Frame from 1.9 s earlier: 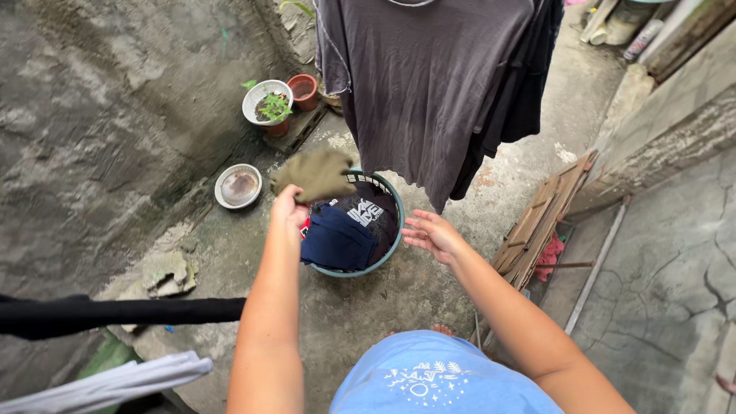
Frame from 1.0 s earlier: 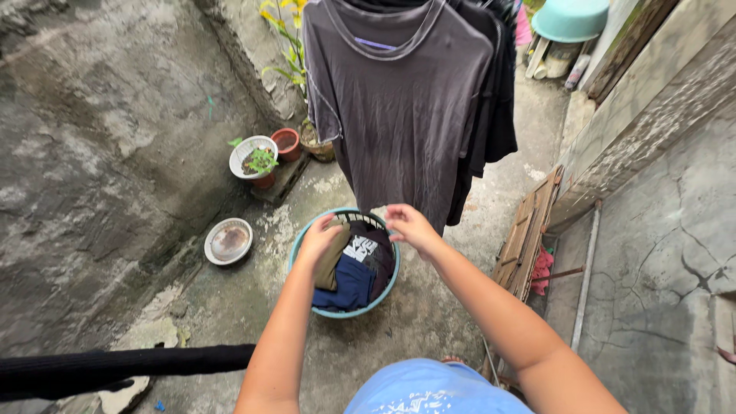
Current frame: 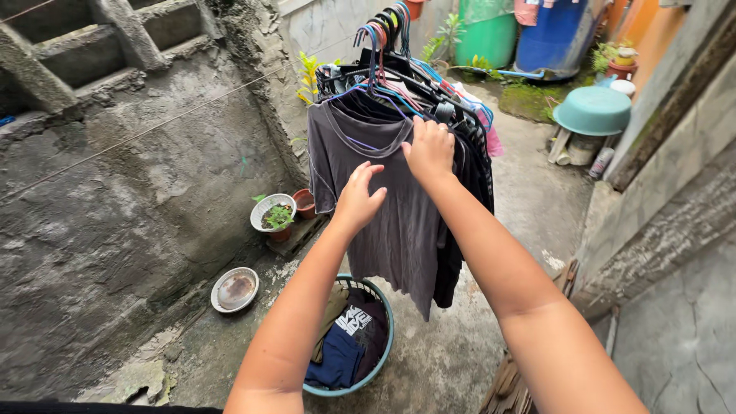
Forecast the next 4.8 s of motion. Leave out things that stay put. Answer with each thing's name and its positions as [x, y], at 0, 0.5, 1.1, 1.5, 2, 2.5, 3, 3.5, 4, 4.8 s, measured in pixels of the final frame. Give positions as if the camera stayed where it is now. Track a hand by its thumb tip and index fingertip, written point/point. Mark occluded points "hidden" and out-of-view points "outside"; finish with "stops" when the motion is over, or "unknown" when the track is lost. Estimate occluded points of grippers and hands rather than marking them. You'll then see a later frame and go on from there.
gray T-shirt with skeleton print: [385, 201] [384, 188] [379, 243] [336, 295] [268, 365] outside outside outside outside outside
purple wire hanger: [370, 108] [356, 97] [362, 168] [329, 209] [214, 292] outside outside outside hidden hidden
left hand: [385, 191]/[381, 167] [332, 172]/[316, 151] [279, 198]/[274, 191] [247, 247]/[248, 244] [106, 354]/[117, 345] outside/[112, 404] outside outside unknown
right hand: [406, 147]/[418, 120] [404, 110]/[406, 106] [399, 169]/[390, 159] [334, 204]/[322, 200] [261, 261]/[247, 258] [121, 403]/[82, 395] outside outside outside unknown

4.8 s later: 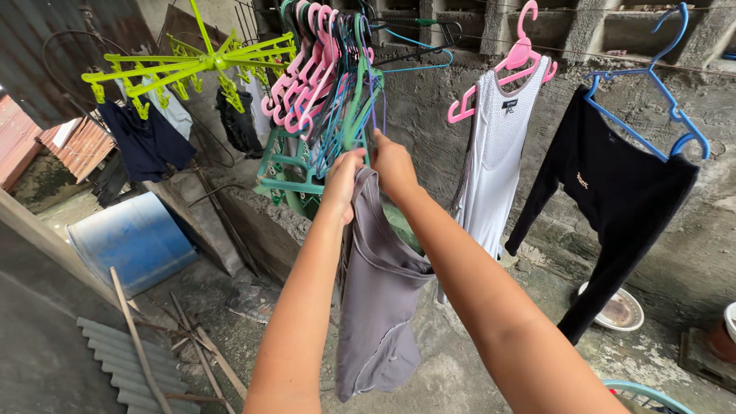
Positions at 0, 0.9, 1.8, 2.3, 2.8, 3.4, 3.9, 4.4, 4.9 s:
gray T-shirt with skeleton print: [379, 293] [412, 281] [513, 363] [674, 402] outside outside outside outside outside
purple wire hanger: [376, 109] [378, 144] [378, 144] hidden hidden hidden hidden hidden hidden
left hand: [358, 156]/[363, 147] [423, 194]/[434, 174] [541, 350]/[529, 263] [692, 335]/[679, 322] outside outside outside outside outside
right hand: [378, 155]/[379, 130] [451, 311]/[452, 296] [539, 303]/[530, 290] outside outside outside outside outside outside

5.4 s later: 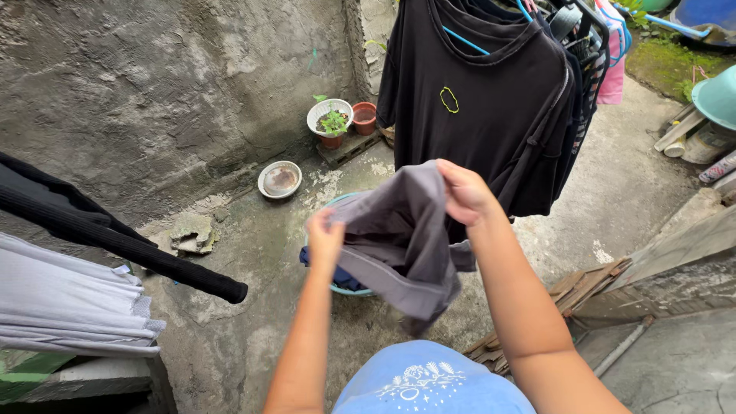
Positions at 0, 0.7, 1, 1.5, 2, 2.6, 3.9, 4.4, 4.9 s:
gray T-shirt with skeleton print: [400, 239] [391, 242] [400, 239] [367, 253] [340, 230] [367, 257] [382, 263] [385, 260] [375, 256]
left hand: [339, 224]/[330, 211] [407, 241]/[408, 242] [382, 249]/[383, 254] [361, 216]/[370, 217] [261, 185]/[287, 177] [315, 206]/[313, 203] [329, 232]/[338, 232] [355, 215]/[374, 215] [325, 212]/[321, 208]
right hand: [441, 161]/[428, 166] [430, 168]/[410, 175] [486, 148]/[474, 149] [386, 252]/[379, 217] [424, 276]/[420, 270] [413, 224]/[410, 226] [441, 209]/[435, 192] [395, 233]/[414, 224] [410, 212]/[394, 218]

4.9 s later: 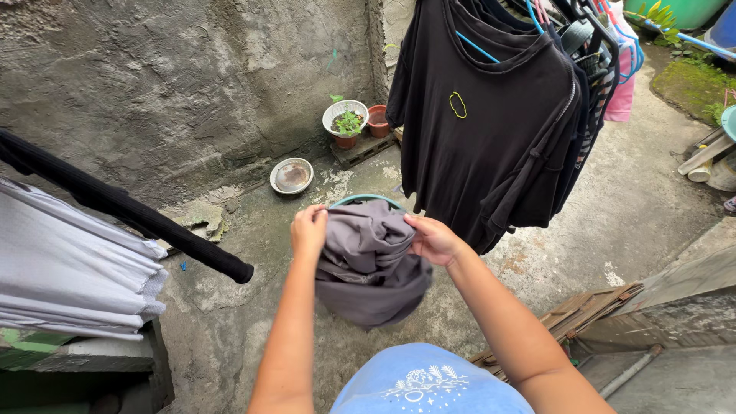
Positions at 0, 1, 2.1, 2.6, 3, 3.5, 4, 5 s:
gray T-shirt with skeleton print: [370, 259] [357, 272] [349, 285] [308, 275] [342, 286] [328, 284] [298, 289] [328, 274]
left hand: [324, 211]/[320, 207] [316, 224]/[327, 222] [307, 256]/[311, 248] [241, 208]/[233, 190] [350, 296]/[338, 284] [287, 229]/[304, 228] [228, 209]/[249, 204] [280, 232]/[287, 227]
right hand: [407, 217]/[391, 222] [407, 232]/[408, 228] [362, 242]/[358, 229] [362, 223]/[361, 234] [308, 225]/[314, 228] [347, 273]/[357, 237] [347, 270]/[344, 270] [371, 235]/[369, 220]

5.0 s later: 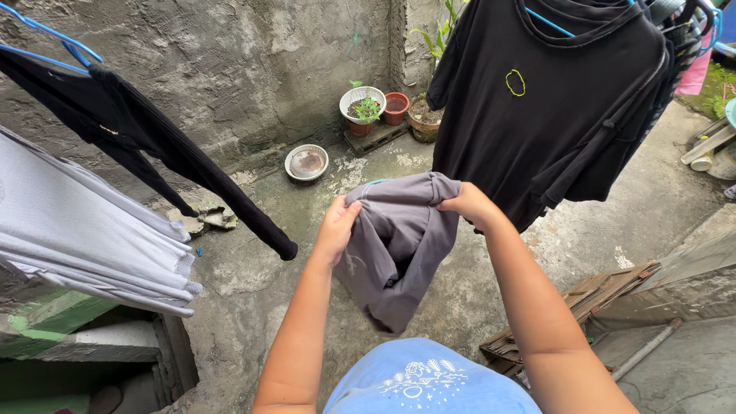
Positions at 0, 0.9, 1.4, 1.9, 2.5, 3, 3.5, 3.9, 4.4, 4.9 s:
gray T-shirt with skeleton print: [397, 244] [376, 249] [412, 252] [380, 246] [409, 258] [412, 256] [410, 242] [424, 243] [395, 258] [377, 265]
left hand: [355, 200]/[359, 196] [348, 198]/[329, 181] [367, 224]/[372, 223] [351, 211]/[360, 209] [392, 231]/[388, 224] [396, 232]/[395, 226] [415, 254]/[415, 251] [425, 245]/[409, 222] [369, 194]/[380, 192] [345, 198]/[356, 195]
right hand: [436, 207]/[431, 193] [417, 205]/[405, 208] [402, 210]/[399, 196] [431, 213]/[419, 213] [412, 213]/[402, 206] [424, 226]/[410, 206] [445, 186]/[437, 184] [430, 181]/[418, 180] [421, 208]/[418, 197] [419, 208]/[428, 204]

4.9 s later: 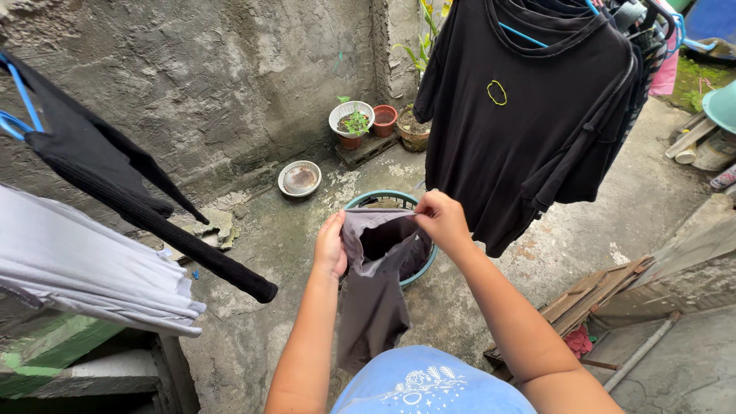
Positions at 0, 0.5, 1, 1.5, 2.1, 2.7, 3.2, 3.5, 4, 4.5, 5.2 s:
gray T-shirt with skeleton print: [376, 276] [397, 262] [406, 233] [432, 254] [374, 267] [392, 237] [386, 211] [392, 200] [393, 184] [383, 194] [356, 208]
left hand: [339, 213]/[350, 209] [369, 211]/[376, 209] [395, 278]/[374, 238] [355, 228]/[362, 219] [376, 218]/[383, 189] [316, 193]/[325, 189] [307, 142]/[322, 154] [312, 165]/[313, 145] [300, 133]/[292, 138] [288, 123]/[293, 123] [240, 83]/[240, 85]
right hand: [413, 217]/[421, 212] [401, 218]/[401, 222] [437, 147]/[424, 159] [522, 153]/[520, 173] [407, 222]/[407, 208] [459, 176]/[454, 171] [466, 107]/[457, 114] [480, 77]/[469, 74] [491, 62]/[489, 63] [490, 100]/[498, 94] [471, 156]/[470, 149]

